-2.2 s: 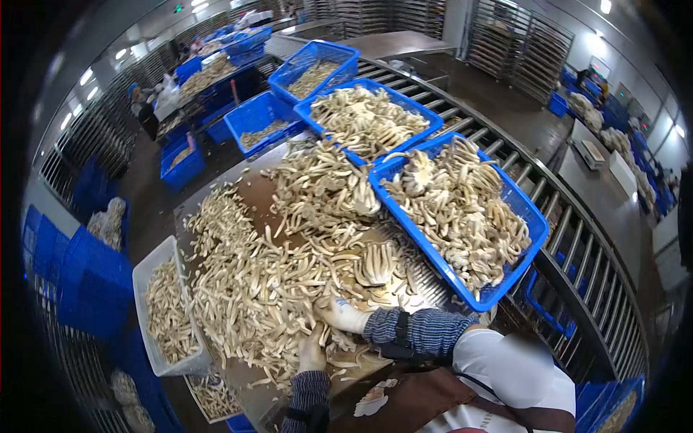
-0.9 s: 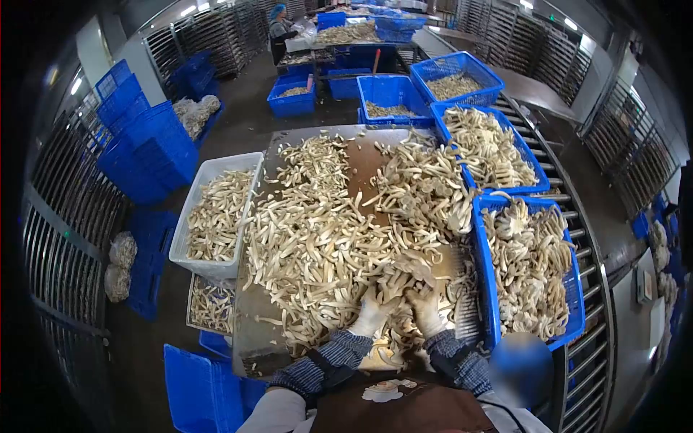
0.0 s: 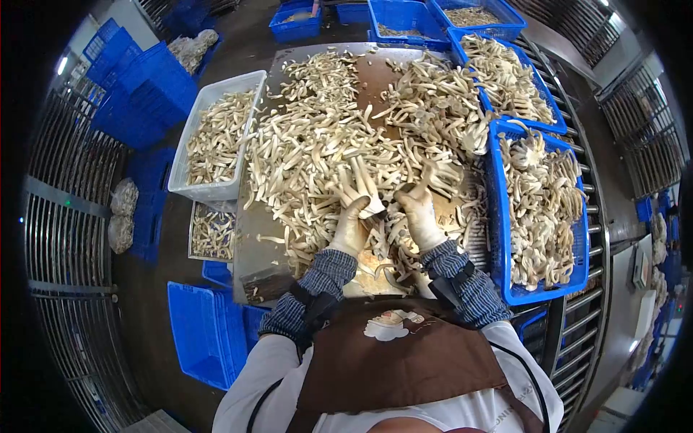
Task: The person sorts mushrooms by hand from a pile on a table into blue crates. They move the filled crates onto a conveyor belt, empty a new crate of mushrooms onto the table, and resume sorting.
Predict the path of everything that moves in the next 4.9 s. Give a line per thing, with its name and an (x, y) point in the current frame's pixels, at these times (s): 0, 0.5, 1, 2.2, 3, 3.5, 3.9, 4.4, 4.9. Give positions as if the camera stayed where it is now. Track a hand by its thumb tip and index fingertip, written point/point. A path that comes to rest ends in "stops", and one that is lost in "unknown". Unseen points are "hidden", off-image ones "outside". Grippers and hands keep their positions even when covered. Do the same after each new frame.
fan-shaped mushroom clump: (358, 187) (371, 197) (382, 194) (335, 187) (336, 191) (331, 197) (333, 193) (349, 200) (340, 201)
left hand: (374, 204)/(372, 193) (377, 213)/(360, 188) (383, 218)/(368, 194) (349, 199)/(352, 192) (356, 205)/(344, 192) (342, 202)/(338, 204) (349, 203)/(348, 197) (360, 206)/(357, 199) (360, 201)/(346, 193)
right hand: (399, 194)/(396, 194) (388, 196)/(386, 196) (388, 203)/(390, 199) (399, 195)/(399, 194) (376, 203)/(370, 197) (381, 193)/(388, 181) (375, 199)/(387, 189) (370, 193)/(385, 178) (370, 190)/(373, 187)

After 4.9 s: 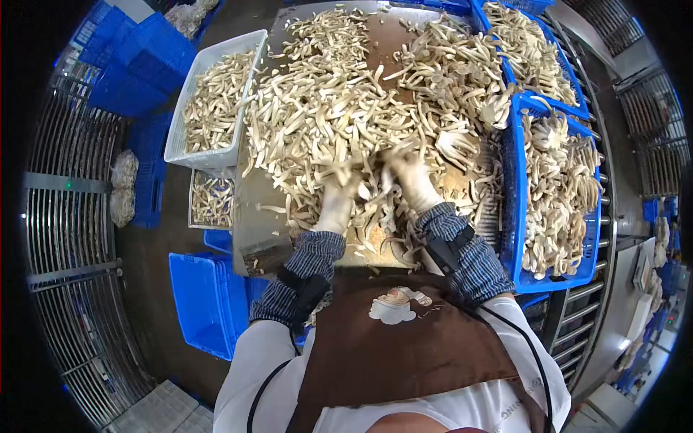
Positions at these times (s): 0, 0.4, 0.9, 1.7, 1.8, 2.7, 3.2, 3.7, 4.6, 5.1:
large mushroom cluster: (457, 149) (457, 149) (457, 149) (455, 138) (453, 138) (340, 210) (339, 199) (322, 200) (349, 183) (370, 175)
fan-shaped mushroom clump: (346, 173) (362, 171) (366, 160) hidden hidden hidden hidden hidden hidden hidden
left hand: (369, 175)/(353, 164) (379, 178)/(368, 167) (379, 175)/(371, 161) (343, 141)/(326, 138) (368, 155)/(357, 146) (350, 219)/(332, 183) (344, 188)/(342, 179) (325, 183)/(330, 180) (349, 173)/(345, 159) (377, 185)/(364, 166)
right hand: (380, 161)/(383, 156) (381, 157)/(394, 154) (378, 151)/(398, 143) (450, 149)/(464, 126) (444, 144)/(456, 127) (344, 201)/(350, 187) (360, 181)/(373, 167) (368, 167)/(381, 153) (351, 191)/(361, 176) (379, 188)/(379, 174)

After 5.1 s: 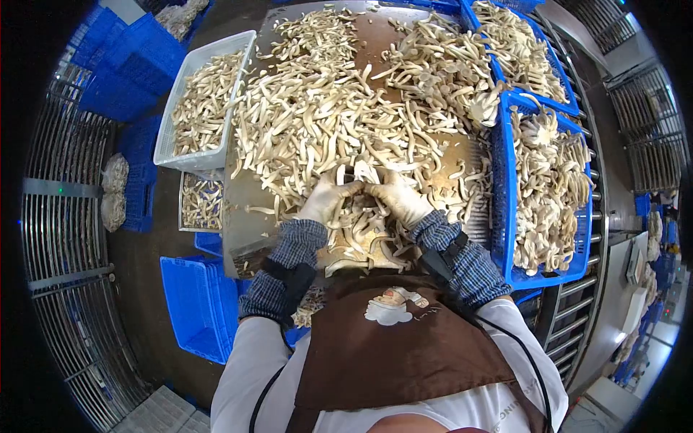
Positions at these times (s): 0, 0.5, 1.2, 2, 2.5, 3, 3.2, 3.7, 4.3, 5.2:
large mushroom cluster: (357, 174) (337, 166) hidden hidden hidden hidden hidden hidden hidden hidden
small mushroom cluster: hidden hidden hidden hidden (431, 84) (392, 124) (374, 127) (380, 158) (404, 152) hidden
left hand: (364, 184)/(352, 166) (340, 171)/(339, 162) (310, 162)/(299, 152) (417, 116)/(400, 103) (437, 87)/(436, 90) (404, 138)/(395, 143) (393, 145)/(385, 147) (377, 177)/(372, 148) (402, 164)/(391, 151) (449, 99)/(438, 83)
right hand: (367, 187)/(367, 173) (359, 176)/(365, 163) (334, 227)/(335, 212) (466, 173)/(475, 167) (449, 152)/(451, 147) (417, 138)/(421, 131) (414, 147)/(416, 142) (395, 172)/(403, 153) (414, 149)/(406, 148) (440, 126)/(436, 126)

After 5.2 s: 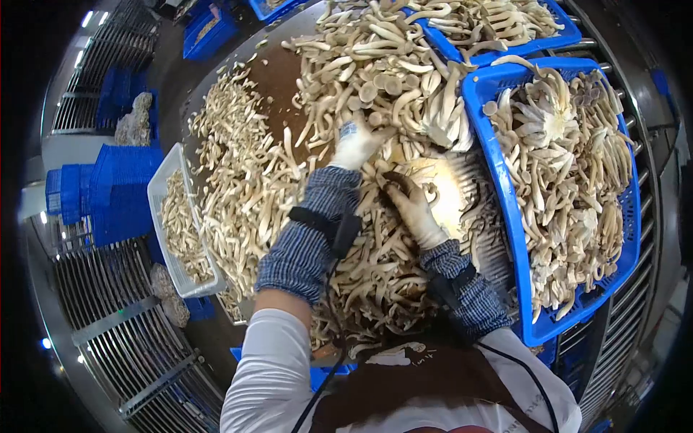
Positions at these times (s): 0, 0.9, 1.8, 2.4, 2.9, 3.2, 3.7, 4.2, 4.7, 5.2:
small mushroom cluster: (357, 121) (307, 258) (280, 281) hidden hidden hidden hidden hidden hidden hidden
left hand: (391, 133)/(369, 112) (321, 272)/(323, 250) (278, 296)/(267, 270) (254, 254)/(248, 242) (369, 109)/(349, 95) (338, 176)/(336, 168) (365, 201)/(355, 185) (378, 195)/(377, 184) (285, 257)/(277, 240) (343, 383)/(343, 381)
right hand: (394, 185)/(393, 176) (330, 271)/(332, 240) (288, 288)/(289, 261) (344, 157)/(349, 140) (362, 229)/(354, 206) (405, 200)/(412, 185) (423, 171)/(428, 162) (434, 166)/(443, 157) (355, 232)/(363, 200) (383, 245)/(388, 218)

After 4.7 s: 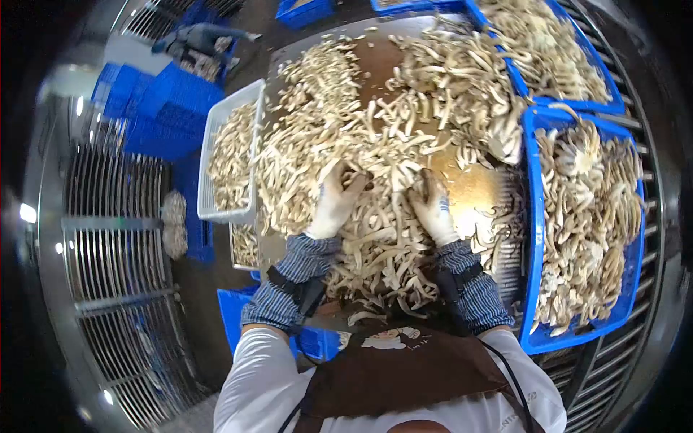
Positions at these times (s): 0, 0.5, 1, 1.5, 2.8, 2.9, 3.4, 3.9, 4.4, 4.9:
small mushroom cluster: hidden hidden hidden hidden hidden hidden hidden (428, 67) (416, 153) (355, 225)
pile of loose mushrooms: (352, 195) (352, 195) (352, 195) (352, 195) (352, 203) (353, 201) (325, 145) (325, 159) stops
left hand: (361, 178)/(357, 166) (327, 351)/(327, 350) (276, 328)/(273, 328) (270, 231)/(258, 231) (384, 310)/(399, 302) (391, 300)/(404, 292) (388, 185)/(385, 160) (430, 78)/(415, 49) (410, 164)/(409, 131) (355, 226)/(356, 220)
right hand: (414, 192)/(428, 170) (428, 216)/(439, 196) (439, 209)/(454, 191) (434, 196)/(449, 183) (429, 249)/(445, 223) (414, 251)/(435, 227) (372, 149)/(385, 130) (443, 141)/(436, 136) (413, 168)/(433, 145) (387, 219)/(387, 216)

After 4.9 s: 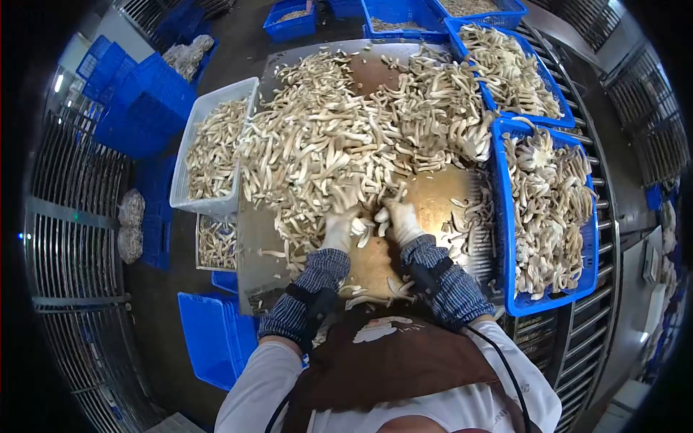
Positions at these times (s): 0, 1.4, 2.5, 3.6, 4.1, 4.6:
small mushroom cluster: (352, 206) (354, 203) (350, 205) (346, 233) (337, 227) (348, 222)
left hand: (356, 204)/(352, 202) (350, 197)/(352, 198) (352, 213)/(342, 195) (361, 246)/(357, 233) (352, 245)/(347, 234) (358, 231)/(357, 223)
right hand: (381, 201)/(380, 200) (373, 188)/(374, 183) (377, 209)/(377, 204) (353, 225)/(358, 215) (369, 235)/(383, 215) (367, 226)/(367, 220)

